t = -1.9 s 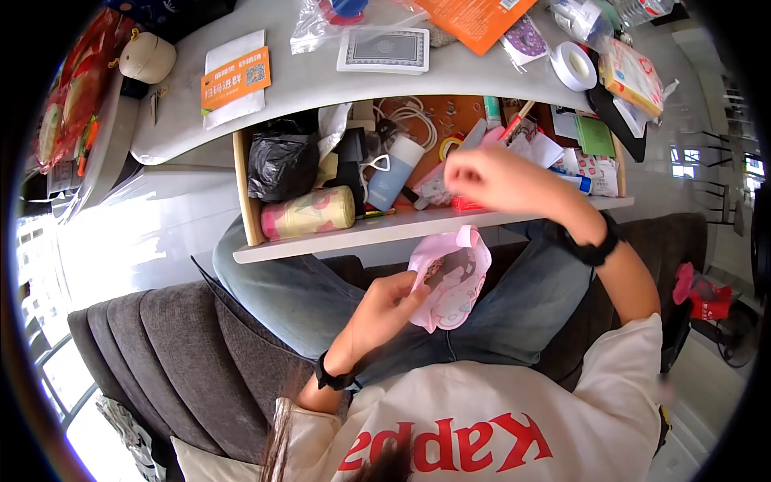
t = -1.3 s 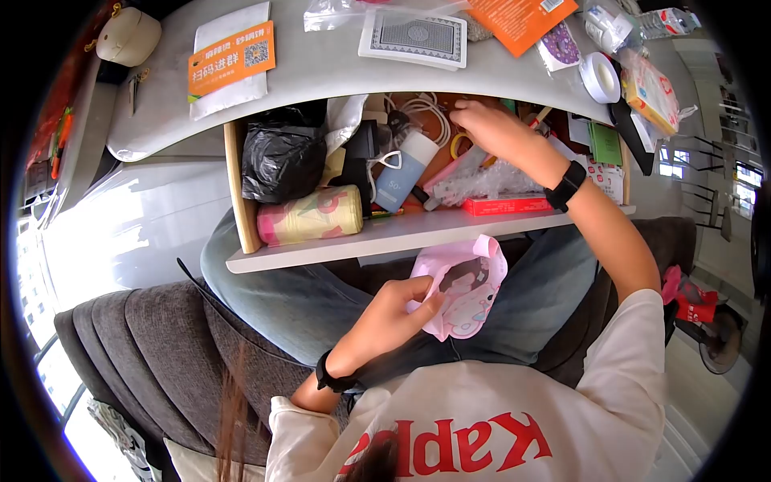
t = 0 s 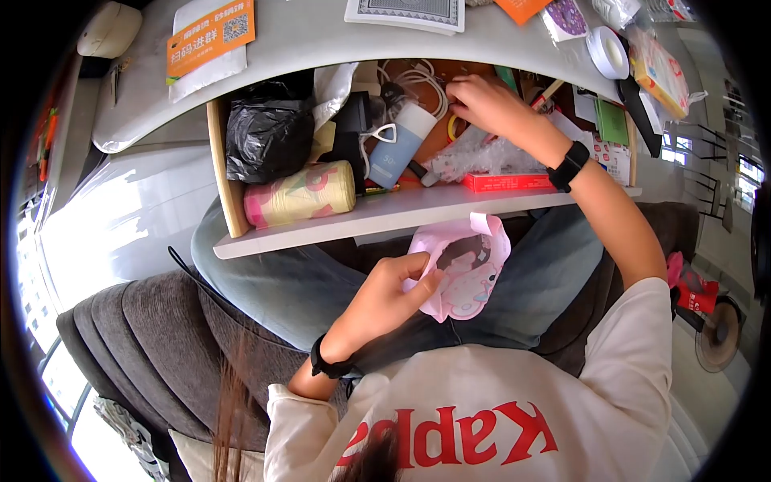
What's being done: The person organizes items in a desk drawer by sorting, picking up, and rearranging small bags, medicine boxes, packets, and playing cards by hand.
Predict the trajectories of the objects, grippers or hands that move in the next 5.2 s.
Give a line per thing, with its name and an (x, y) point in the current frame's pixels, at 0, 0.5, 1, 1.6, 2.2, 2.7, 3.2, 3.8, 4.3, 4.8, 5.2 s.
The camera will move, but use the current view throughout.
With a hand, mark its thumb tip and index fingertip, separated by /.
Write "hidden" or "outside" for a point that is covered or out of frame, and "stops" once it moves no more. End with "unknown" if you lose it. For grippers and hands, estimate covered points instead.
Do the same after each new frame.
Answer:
pink bear-print zip bag: (460, 266) (463, 273) (483, 303) (511, 343) (473, 275) (414, 230) (399, 153) (369, 155) (339, 163) (336, 169) (326, 176)
pink nail buffer: hidden hidden hidden hidden hidden hidden hidden hidden (454, 140) (479, 139) (471, 163)
clear bubble wrap: (484, 158) (484, 158) (484, 158) (484, 158) (484, 158) (484, 158) (484, 158) (496, 159) (535, 164) stops
left hand: (440, 276)/(435, 279) (440, 284)/(429, 293) (470, 319)/(454, 316) (396, 269)/(487, 249) (447, 293)/(452, 266) (365, 252)/(374, 223) (343, 175)/(361, 163) (308, 185)/(339, 152) (288, 205)/(304, 154) (280, 220)/(309, 159) (275, 225)/(293, 161)
right hand: (454, 105)/(456, 97) (495, 127)/(503, 122) (514, 307)/(501, 296) (579, 319)/(579, 306) (568, 178)/(562, 153) (531, 197)/(520, 187) (519, 190)/(512, 181) (516, 160)/(486, 135) (517, 143)/(501, 130) (539, 159)/(527, 140) (521, 162)/(509, 144)

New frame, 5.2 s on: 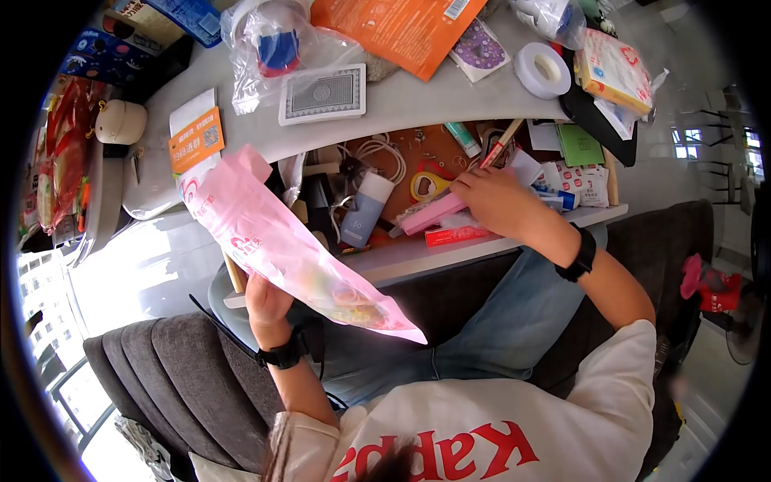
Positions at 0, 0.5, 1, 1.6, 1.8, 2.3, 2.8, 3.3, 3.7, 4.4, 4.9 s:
pink bear-print zip bag: (287, 247) (286, 244) (292, 233) (285, 257) (277, 270) (256, 300) (255, 306) (256, 302) (255, 303) (261, 302) (255, 313)
pink nail buffer: (434, 213) (444, 200) (571, 169) outside (360, 42) (375, 55) stops
gray nail file: hidden hidden (522, 109) (403, 24) (361, 6) (382, 28) (382, 28) (382, 28) (382, 28) (382, 28) hidden
clear bubble wrap: (464, 219) (464, 219) (464, 219) (464, 219) (464, 219) (464, 219) (432, 212) (443, 163) (519, 155) (567, 177) (567, 177)
yellow bottle opener: (429, 186) (429, 186) (429, 186) (429, 186) (429, 186) (429, 186) (429, 186) (429, 186) (429, 186) (429, 186) (442, 195)
left hand: (252, 283)/(263, 237) (252, 283)/(265, 235) (261, 265)/(271, 223) (253, 280)/(276, 236) (260, 292)/(285, 258) (253, 329)/(291, 315) (266, 334)/(289, 317) (268, 334)/(289, 322) (265, 329)/(294, 317) (271, 317)/(284, 296) (263, 317)/(287, 308)
right hand: (475, 208)/(459, 192) (478, 185)/(455, 177) (585, 198)/(589, 169) (375, 42)/outside (372, 51)/outside (442, 200)/(427, 183) (467, 208)/(458, 198) (482, 168)/(472, 157) (554, 161)/(544, 145) (527, 192)/(516, 170) (473, 202)/(472, 185)

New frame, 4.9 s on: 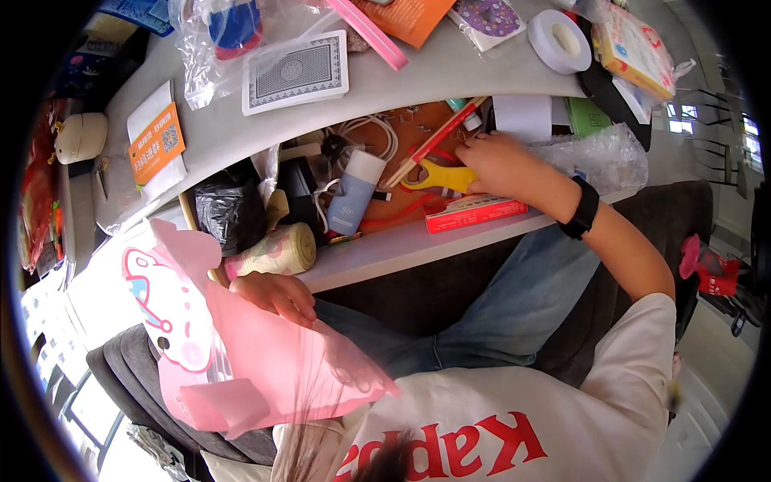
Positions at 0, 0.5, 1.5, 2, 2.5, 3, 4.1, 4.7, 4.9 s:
pink bear-print zip bag: (241, 340) (242, 362) (214, 382) (234, 379) (260, 393) (274, 389) (269, 395) stops
yellow bottle opener: (441, 177) (466, 177) stops
blue and white bottle: (355, 193) (355, 193) (363, 216) (398, 186) (393, 205) stops
left hand: (250, 343)/(274, 330) (246, 322)/(262, 324) (231, 347)/(245, 361) (239, 343)/(250, 352) (243, 334)/(265, 348) (238, 319)/(281, 340) (237, 315)/(277, 343) (234, 318)/(275, 342) (233, 320)/(276, 343)
right hand: (475, 182)/(473, 164) (499, 158)/(492, 154) (372, 207)/(355, 198) (373, 228)/(360, 218) (361, 237)/(347, 226) (407, 125)/(405, 119) (417, 115)/(413, 103) stops

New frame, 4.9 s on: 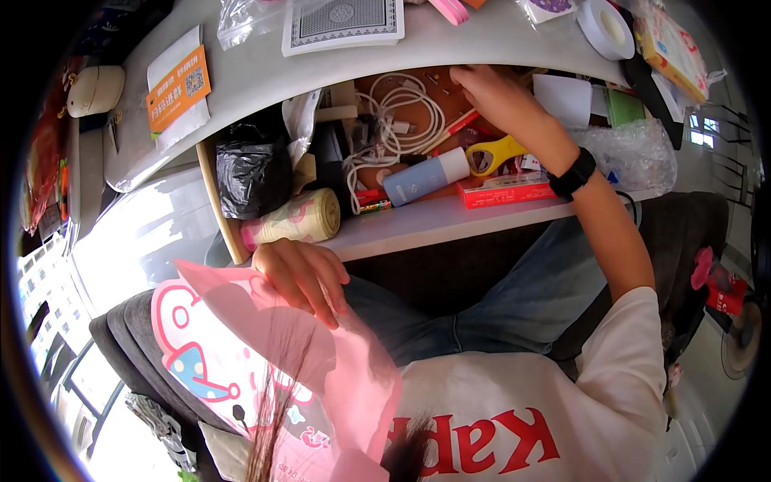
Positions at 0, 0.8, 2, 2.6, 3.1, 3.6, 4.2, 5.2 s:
pink bear-print zip bag: (283, 368) (289, 366) (296, 370) (317, 359) (392, 302) (393, 316) (430, 309) (430, 371)
left hand: (251, 282)/(297, 312) (255, 278)/(300, 312) (264, 282)/(309, 315) (280, 296)/(311, 298) (308, 271)/(339, 255) (316, 285)/(349, 271) (356, 292)/(378, 295) (361, 365)/(373, 352)
right hand: (465, 86)/(458, 73) (442, 107)/(443, 120) (428, 71)/(431, 67) (441, 79)/(427, 78) (447, 108)/(433, 95) (457, 128)/(443, 111) (514, 161)/(504, 164) (526, 390)/(548, 342)

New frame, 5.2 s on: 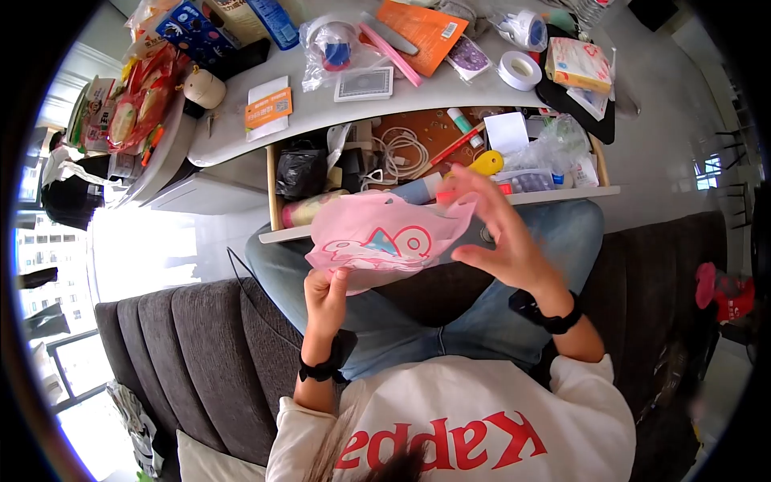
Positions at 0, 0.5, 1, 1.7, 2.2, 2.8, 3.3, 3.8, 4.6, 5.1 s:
pink bear-print zip bag: (388, 239) (402, 275) (414, 304) (421, 310) (247, 196) (242, 74) (249, 82) stops
clear bubble wrap: (554, 147) (554, 147) (554, 147) (554, 147) (554, 147) (554, 147) (542, 157) (554, 136) (527, 194) (396, 181)
left hand: (347, 264)/(358, 270) (366, 277)/(364, 279) (389, 312)/(391, 295) (404, 322)/(402, 312) (167, 214)/(170, 212) (203, 93)/(204, 91) (214, 119)/(207, 118) (504, 164)/(520, 92) (484, 209)/(490, 173) (406, 202)/(421, 210)
right hand: (450, 239)/(450, 193) (442, 279)/(445, 264) (438, 303)/(444, 295) (428, 315)/(431, 308) (396, 210)/(407, 163) (424, 222)/(430, 203) (550, 163)/(566, 139) (587, 142)/(579, 129) (512, 211)/(527, 164) (520, 180)/(523, 157)

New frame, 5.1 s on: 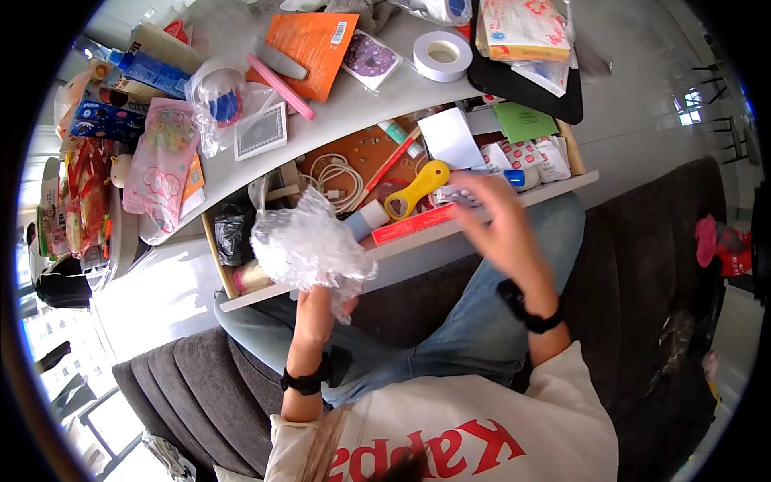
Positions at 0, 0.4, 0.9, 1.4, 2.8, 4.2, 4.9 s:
clear bubble wrap: (311, 247) (303, 217) (341, 193) (358, 196) (315, 216) stops
red and white medicine box: (414, 224) (414, 224) (411, 217) (402, 221) (398, 142) (424, 149) (380, 146)
pill blister pack: (455, 195) (457, 190) (412, 205) (411, 186) (457, 187) stops
yellow and white box in plastic wrap: (524, 28) (524, 28) (524, 28) (524, 28) outside (395, 38) (395, 38)
white and blue medicine box: (542, 75) (542, 75) (542, 75) (542, 75) (542, 75) (589, 84) (382, 209)
left hand: (327, 268)/(348, 267) (300, 246)/(307, 231) (300, 217)/(313, 179) (324, 225)/(326, 178) (375, 139)/(387, 133) (406, 148)/(411, 138) (385, 207)/(378, 192)
right hand: (457, 212)/(458, 180) (477, 187)/(474, 179) (441, 213)/(424, 186) (421, 233)/(419, 205) (574, 1)/outside (572, 136)/(604, 96) (434, 264)/(439, 229)

